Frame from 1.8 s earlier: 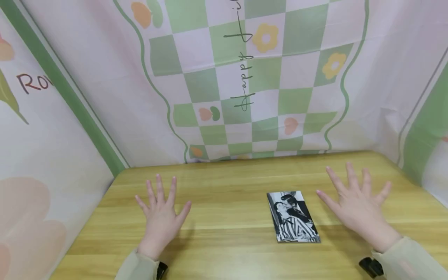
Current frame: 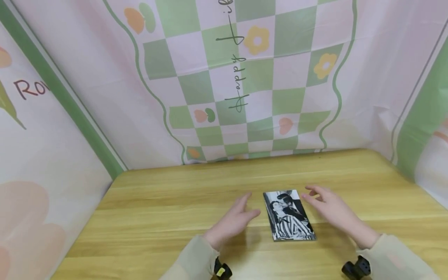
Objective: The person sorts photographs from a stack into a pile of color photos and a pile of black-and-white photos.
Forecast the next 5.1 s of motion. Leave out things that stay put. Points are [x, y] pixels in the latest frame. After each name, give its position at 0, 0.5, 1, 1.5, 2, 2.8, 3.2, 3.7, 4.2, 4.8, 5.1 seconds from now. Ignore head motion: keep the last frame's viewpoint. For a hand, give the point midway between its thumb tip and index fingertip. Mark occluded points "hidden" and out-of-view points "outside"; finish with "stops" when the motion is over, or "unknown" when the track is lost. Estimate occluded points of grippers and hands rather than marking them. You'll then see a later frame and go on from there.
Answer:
black-and-white photo of a kissing couple: [288, 215] [288, 215] [288, 215] [288, 215] [290, 213] [281, 211] [261, 213] [241, 212] [235, 216] stops
left hand: [264, 199] [268, 204] [272, 206] [273, 206] [273, 203] [266, 205] [252, 208] [233, 207] [228, 210] stops
right hand: [312, 190] [318, 196] [317, 198] [318, 198] [319, 196] [305, 200] [285, 201] [265, 201] [258, 205] stops

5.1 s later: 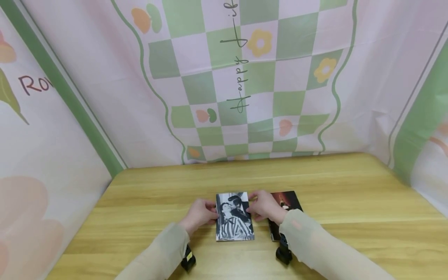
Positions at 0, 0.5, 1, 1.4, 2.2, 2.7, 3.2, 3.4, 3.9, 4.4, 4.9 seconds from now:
left hand: [228, 212] [228, 210] [235, 203] [249, 204] [269, 206] [273, 208] [275, 208] stops
right hand: [257, 205] [257, 200] [262, 188] [274, 189] [296, 194] [308, 196] [311, 201] stops

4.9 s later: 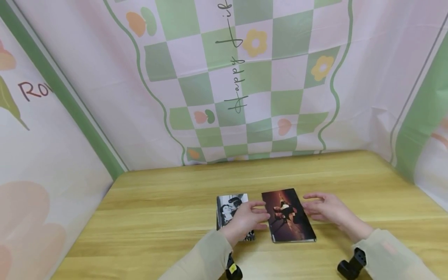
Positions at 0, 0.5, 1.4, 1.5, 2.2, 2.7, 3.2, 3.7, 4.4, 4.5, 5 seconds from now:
dark red sunset color photo: [288, 215] [288, 212] [270, 213] [265, 214] [241, 217] [215, 219] [194, 219] [183, 223] stops
left hand: [277, 210] [278, 207] [259, 206] [256, 207] [231, 211] [208, 213] [188, 214] [178, 220] [181, 223] [181, 222] [179, 218]
right hand: [314, 202] [312, 201] [293, 204] [289, 205] [264, 207] [240, 208] [218, 212] [206, 217] stops

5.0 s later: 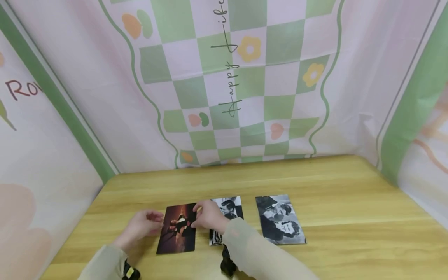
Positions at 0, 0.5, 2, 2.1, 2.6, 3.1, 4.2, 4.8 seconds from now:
black-and-white photo of two faces: [279, 219] [279, 219] [279, 219] [279, 219] [279, 219] [279, 219] [279, 210] [280, 210]
left hand: [172, 221] [178, 216] [239, 209] [245, 210] [260, 212] [266, 215] [271, 216] [272, 215]
right hand: [201, 219] [210, 209] [268, 202] [271, 201] [287, 201] [298, 208] [301, 211] [303, 209]

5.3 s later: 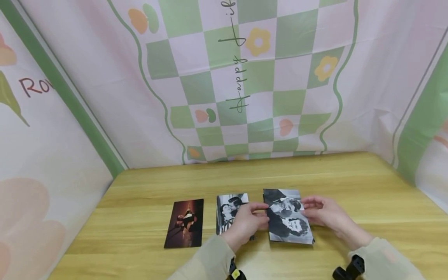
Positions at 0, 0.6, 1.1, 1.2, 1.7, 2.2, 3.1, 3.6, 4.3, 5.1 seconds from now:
black-and-white photo of two faces: [287, 215] [284, 214] [275, 214] [272, 214] [254, 212] [240, 211] [233, 217] stops
left hand: [279, 213] [275, 212] [266, 212] [264, 213] [247, 210] [232, 210] [227, 217] [228, 216] [228, 216] [230, 211]
right hand: [310, 209] [305, 207] [297, 206] [293, 206] [277, 203] [262, 201] [255, 212] [256, 211] [255, 210] [260, 201]

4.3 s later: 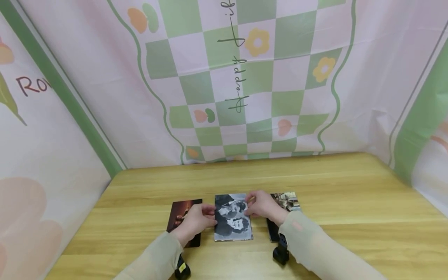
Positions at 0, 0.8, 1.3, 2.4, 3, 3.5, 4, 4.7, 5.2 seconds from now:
left hand: [227, 216] [229, 211] [241, 212] [278, 224] [283, 223] stops
right hand: [254, 209] [259, 200] [275, 201] [312, 208] [312, 212] stops

